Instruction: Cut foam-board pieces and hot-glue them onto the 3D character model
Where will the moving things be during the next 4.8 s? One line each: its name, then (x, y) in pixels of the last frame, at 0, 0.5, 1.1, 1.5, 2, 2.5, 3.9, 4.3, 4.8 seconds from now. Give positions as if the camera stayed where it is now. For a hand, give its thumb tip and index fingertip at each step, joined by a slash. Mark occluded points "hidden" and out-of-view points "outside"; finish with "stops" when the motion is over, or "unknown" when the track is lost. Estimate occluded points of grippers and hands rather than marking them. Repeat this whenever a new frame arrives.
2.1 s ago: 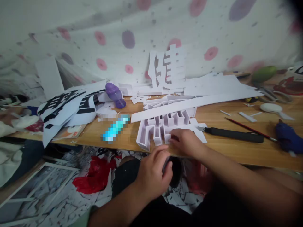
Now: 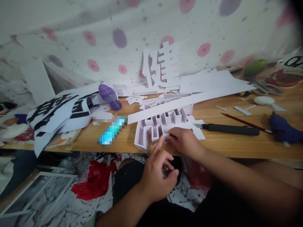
black utility knife: (229, 129) (229, 129) (229, 129) (229, 129) (229, 129) (229, 129) (224, 128) (224, 127) (220, 125)
left hand: (172, 171)/(173, 164) (173, 172)/(172, 169) (172, 170)/(172, 166) (172, 173)/(170, 170) (173, 170)/(173, 165) (166, 165)/(169, 161) (146, 139)/(146, 132) (141, 137)/(141, 127) (132, 115)/(129, 110)
right hand: (169, 136)/(168, 139) (170, 136)/(168, 140) (171, 139)/(172, 141) (170, 139)/(172, 142) (170, 138)/(171, 140) (170, 136)/(166, 136) (228, 130)/(218, 123) (228, 129)/(220, 125) (221, 127)/(214, 124)

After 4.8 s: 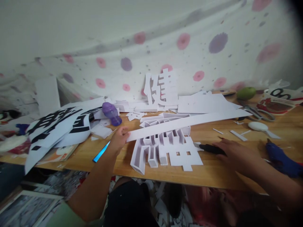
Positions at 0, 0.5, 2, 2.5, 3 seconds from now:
long white foam-board strip: (187, 121) (183, 128) (191, 167) (153, 170) (116, 156)
black utility knife: (218, 151) (225, 153) (294, 147) (208, 143) (188, 123)
left hand: (131, 134)/(129, 128) (122, 143)/(121, 142) unknown
right hand: (220, 153)/(212, 148) (223, 155)/(216, 148) (261, 130)/(281, 117) (191, 130)/(195, 114) (185, 126)/(185, 122)

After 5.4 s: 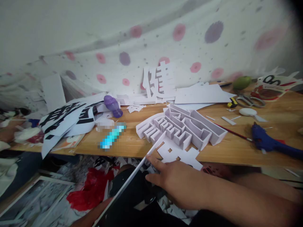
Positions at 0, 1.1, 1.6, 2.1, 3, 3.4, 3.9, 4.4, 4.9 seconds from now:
long white foam-board strip: (130, 178) (126, 171) (126, 171) (125, 171) (124, 172) (124, 172) (122, 174) (90, 189) (89, 187)
black utility knife: (149, 198) (148, 181) (147, 179) (166, 155) (168, 150) (166, 150) (159, 145) (120, 153) (121, 152)
right hand: (170, 191)/(147, 178) (164, 177)/(155, 171) (162, 176)/(156, 171) (161, 163)/(158, 147) (171, 156)/(164, 138) (169, 156)/(161, 140) (180, 163)/(160, 143) (146, 172)/(123, 152) (133, 161)/(122, 147)

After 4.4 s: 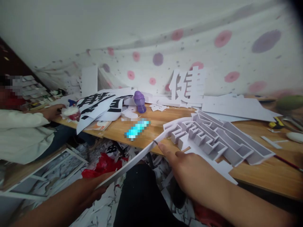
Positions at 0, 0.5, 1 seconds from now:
black utility knife: (157, 144) (152, 144) (150, 141)
left hand: (107, 185)/(118, 171) (117, 175)/(124, 172) (116, 172)/(121, 172)
right hand: (184, 168)/(160, 144) (164, 154)/(153, 140) (164, 151)/(152, 139)

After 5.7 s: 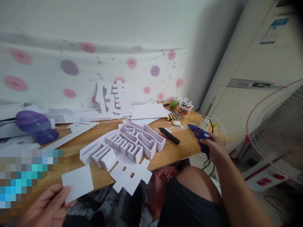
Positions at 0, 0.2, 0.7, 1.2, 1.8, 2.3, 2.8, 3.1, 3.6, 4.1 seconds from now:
blue hot glue gun: (201, 135) (198, 134) (144, 173) (151, 168) (159, 166) (161, 165) (162, 165) (161, 165) (199, 131) (188, 136)
small white foam-board square: hidden hidden (100, 188) (110, 159) (114, 159) stops
right hand: (197, 135)/(194, 134) (194, 139)/(188, 139) (138, 185)/(139, 187) (143, 179)/(146, 179) (150, 178)/(150, 180) (152, 179)/(151, 180) (153, 180)/(151, 179) (153, 179)/(151, 179) (191, 133)/(188, 131) (188, 141)/(189, 139)

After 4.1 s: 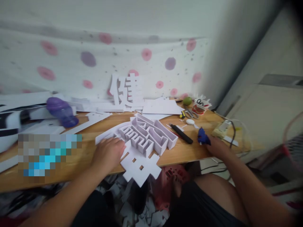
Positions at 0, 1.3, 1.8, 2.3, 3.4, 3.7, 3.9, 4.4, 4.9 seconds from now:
black utility knife: (181, 134) (192, 132) (154, 123) (137, 137) (139, 133) (165, 126) (171, 136) (115, 179) (98, 171)
small white foam-board square: (126, 148) (127, 147) (126, 150) (124, 152) (126, 150) (127, 150) (120, 151) (77, 170) (82, 168)
left hand: (124, 146)/(121, 151) (124, 149)/(125, 148) (122, 150)/(125, 147) (123, 150)/(125, 147) (122, 150)/(124, 149) (122, 149)/(124, 150) (111, 145)/(113, 150) (70, 168)/(74, 169) (75, 170)/(80, 171)
right hand: (202, 142)/(204, 139) (187, 123)/(177, 119) (145, 130)/(149, 131) (131, 144)/(139, 146) (129, 140)/(137, 146) (148, 128)/(148, 123) (152, 135)/(154, 125) (120, 167)/(114, 161) (112, 179)/(97, 162)

